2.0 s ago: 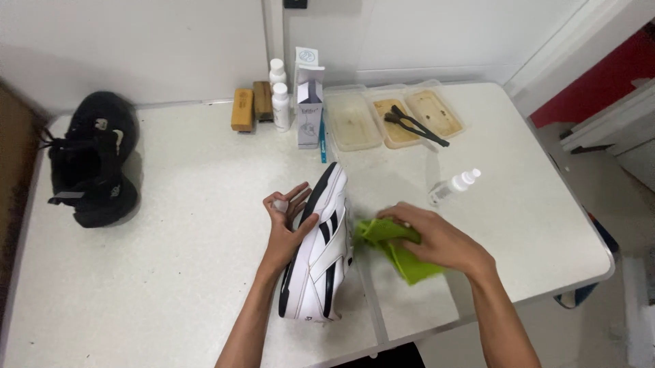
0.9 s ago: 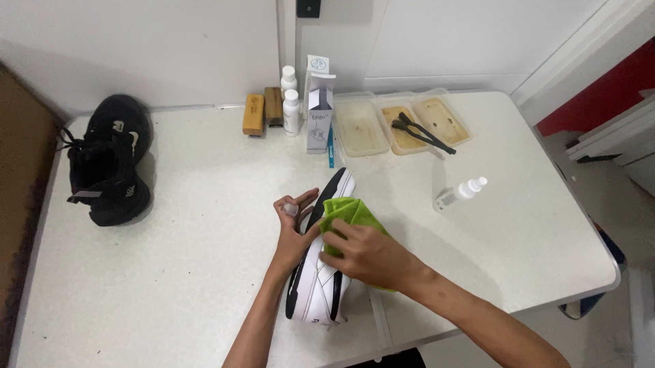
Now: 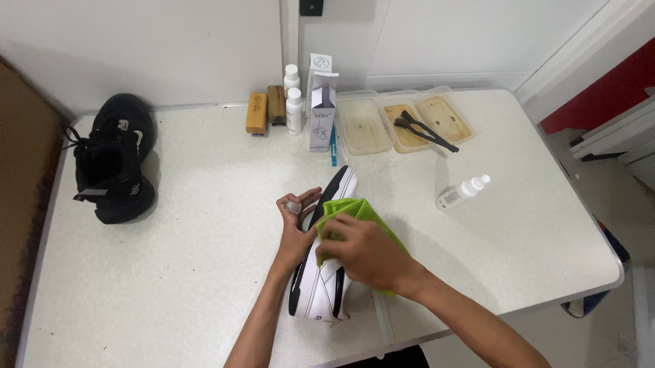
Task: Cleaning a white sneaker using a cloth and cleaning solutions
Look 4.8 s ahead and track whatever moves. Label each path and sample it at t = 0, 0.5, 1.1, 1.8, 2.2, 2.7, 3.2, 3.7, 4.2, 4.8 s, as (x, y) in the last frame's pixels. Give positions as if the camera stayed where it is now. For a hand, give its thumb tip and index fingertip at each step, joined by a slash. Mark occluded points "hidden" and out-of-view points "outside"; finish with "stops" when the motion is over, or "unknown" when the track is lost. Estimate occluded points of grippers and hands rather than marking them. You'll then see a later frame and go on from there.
green microfiber cloth: (358, 225) (370, 230) (358, 240) (393, 241) (403, 195) (404, 182) stops
white spray bottle: (462, 192) (462, 192) (462, 192) (462, 192) (462, 192) (462, 192) (435, 197) (364, 215) (366, 221) (365, 222)
small clear bottle cap: (293, 208) (294, 208) (294, 207) (296, 208) (295, 206) (294, 210) (308, 210) (327, 216) (340, 224) (343, 217)
left hand: (330, 217)/(300, 202) (331, 217)/(300, 204) (331, 214)/(302, 202) (335, 213)/(302, 201) (332, 213)/(301, 203) (300, 204)/(303, 209) (318, 211)/(316, 203) (335, 225)/(328, 212) (345, 234)/(340, 219) (346, 227)/(346, 203)
right hand: (324, 248)/(324, 254) (330, 244)/(325, 248) (340, 248)/(334, 247) (379, 245)/(397, 189) (402, 207)/(403, 159) (458, 190)/(507, 181) (416, 203)/(435, 187) (370, 215)/(363, 201) (368, 215)/(360, 213) (360, 225)/(358, 210)

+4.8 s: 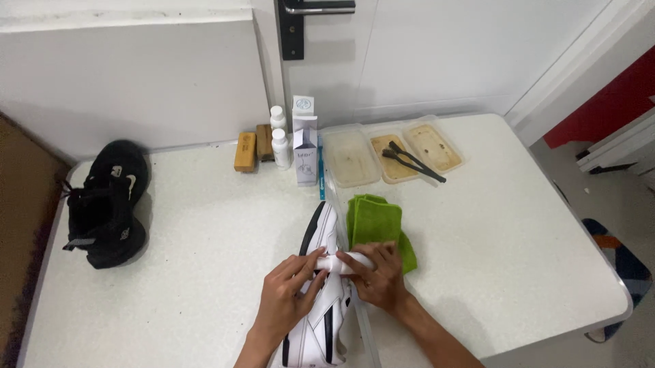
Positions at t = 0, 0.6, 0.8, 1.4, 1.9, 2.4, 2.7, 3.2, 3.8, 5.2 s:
white spray bottle: (349, 263) (348, 254) (356, 250) (356, 179) (346, 149) (315, 151) (309, 150) (313, 159) hidden hidden
small clear bottle cap: (323, 263) (331, 251) (343, 243) (387, 152) (381, 131) (324, 136) (310, 141) (314, 157) hidden hidden
white and lavender product box: (306, 158) (306, 158) (306, 158) (308, 165) (311, 168) (305, 172) (308, 168) (314, 168) (313, 170) (310, 155)
left hand: (327, 272)/(325, 249) (322, 253)/(329, 241) (304, 183)/(300, 159) (314, 172)/(298, 149) (321, 183)/(301, 160) (314, 181)/(291, 161) (311, 176)/(289, 156) (320, 174)/(298, 142) (308, 154)/(301, 141) (297, 188)/(297, 174)
right hand: (344, 267)/(339, 252) (347, 266)/(346, 239) (348, 263)/(351, 236) (353, 191)/(361, 164) (353, 152)/(357, 130) (312, 160)/(315, 133) (307, 167)/(307, 136) (315, 163)/(319, 126) (318, 151)/(316, 130) (312, 158)/(309, 145)

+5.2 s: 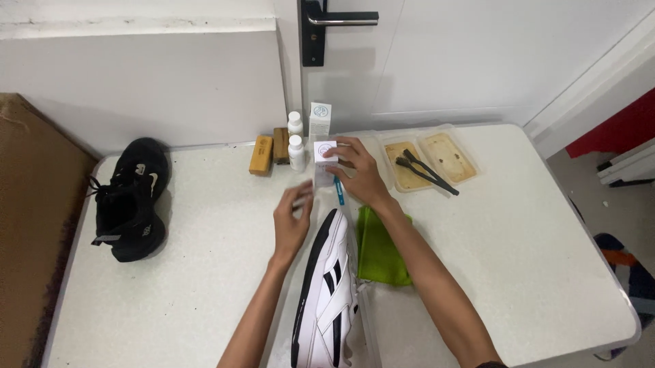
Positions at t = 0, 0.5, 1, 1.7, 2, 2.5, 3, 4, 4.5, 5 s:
green microfiber cloth: (382, 250) (382, 250) (382, 250) (382, 250) (382, 250) (383, 264) (444, 284) (477, 291) (469, 284) (450, 274)
white and lavender product box: (325, 164) (319, 152) (320, 151) (321, 144) stops
left hand: (312, 196)/(312, 181) (321, 304)/(312, 248) (319, 298)/(313, 252) (320, 295)/(314, 253) (322, 296)/(315, 253) (346, 281)/(346, 255) (438, 278)/(451, 263) (443, 346)/(450, 354) (394, 292)/(401, 280) (384, 272)/(382, 249)
right hand: (327, 167)/(325, 155) (323, 159)/(319, 112) (319, 163)/(308, 132) (323, 153)/(302, 116) (384, 185)/(381, 166) (393, 261)/(395, 256) (461, 299)/(468, 260) (576, 319)/(555, 309) (528, 250)/(523, 247) (497, 252)/(510, 245)

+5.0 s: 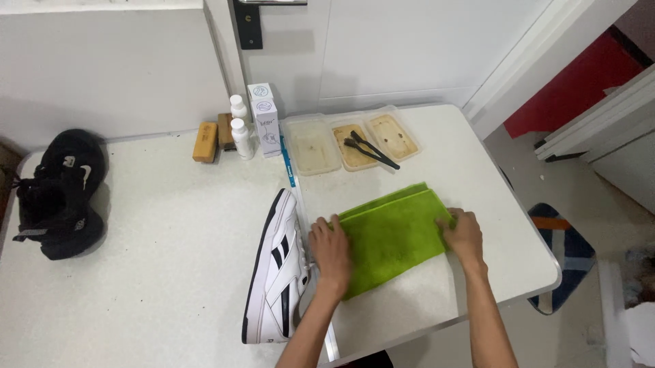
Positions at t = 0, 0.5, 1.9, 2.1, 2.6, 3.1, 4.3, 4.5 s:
green microfiber cloth: (392, 238) (403, 237) (412, 223) (388, 233) (386, 232) (380, 237) (366, 244) (391, 234)
left hand: (337, 247)/(333, 224) (348, 239)/(334, 220) (403, 285)/(394, 247) (382, 296)/(382, 268) (360, 279)/(369, 263) (391, 270)/(382, 239) (379, 304)/(370, 259) (384, 306)/(381, 262)
right hand: (438, 218)/(449, 212) (458, 215)/(464, 211) (456, 198)/(466, 192) (415, 216)/(416, 212) (369, 241)/(377, 263) (399, 235)/(410, 223) (372, 242)/(379, 232) (397, 232)/(400, 222)

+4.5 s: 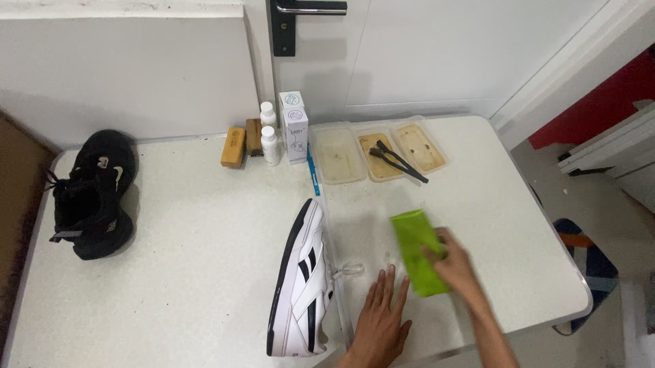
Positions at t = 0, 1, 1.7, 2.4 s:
white sneaker with black stripes: (301, 281) (301, 281) (298, 265) (186, 206)
green microfiber cloth: (420, 252) (452, 142) stops
left hand: (409, 325)/(407, 280) (406, 305)/(395, 269) (304, 269)/(266, 241) (157, 191)/(172, 184)
right hand: (423, 249)/(426, 238) (454, 143)/(465, 130) (312, 257)/(307, 227) (185, 202)/(181, 169)

